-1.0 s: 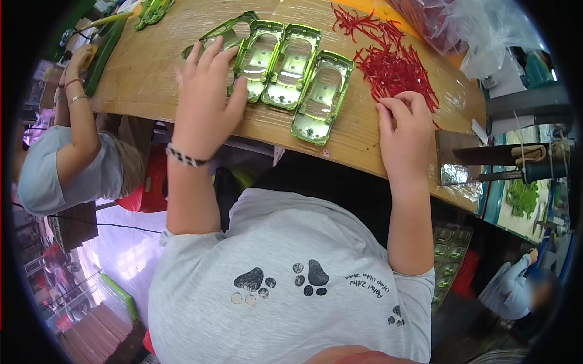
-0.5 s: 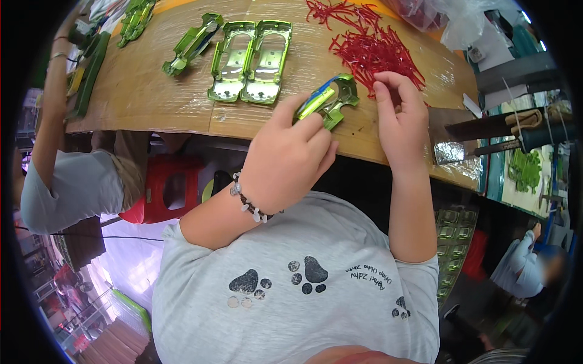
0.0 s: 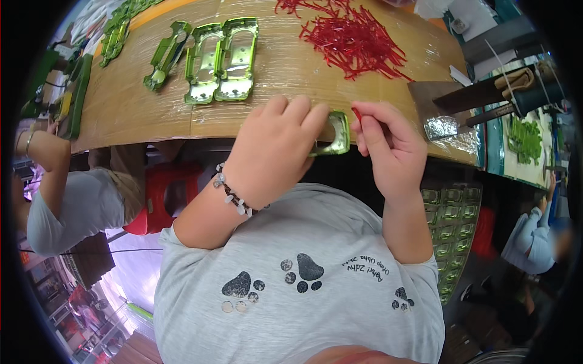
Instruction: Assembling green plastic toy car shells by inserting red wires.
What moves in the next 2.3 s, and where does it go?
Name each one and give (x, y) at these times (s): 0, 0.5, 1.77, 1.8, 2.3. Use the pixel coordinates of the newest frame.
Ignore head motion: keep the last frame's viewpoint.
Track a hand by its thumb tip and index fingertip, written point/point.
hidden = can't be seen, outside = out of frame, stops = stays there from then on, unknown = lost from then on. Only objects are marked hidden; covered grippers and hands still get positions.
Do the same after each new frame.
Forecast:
green plastic toy car shell: (321, 133) (366, 191) (366, 210) (368, 211) (368, 198)
thin red plastic wire: (357, 115) (392, 179) (414, 187) (410, 189) (406, 211)
left hand: (300, 155)/(326, 101) (353, 193)/(382, 161) (363, 223)/(397, 186) (365, 228)/(397, 187) (373, 231)/(399, 177)
right hand: (360, 123)/(351, 109) (396, 184)/(406, 171) (408, 196)/(421, 185) (406, 201)/(423, 190) (407, 206)/(412, 199)

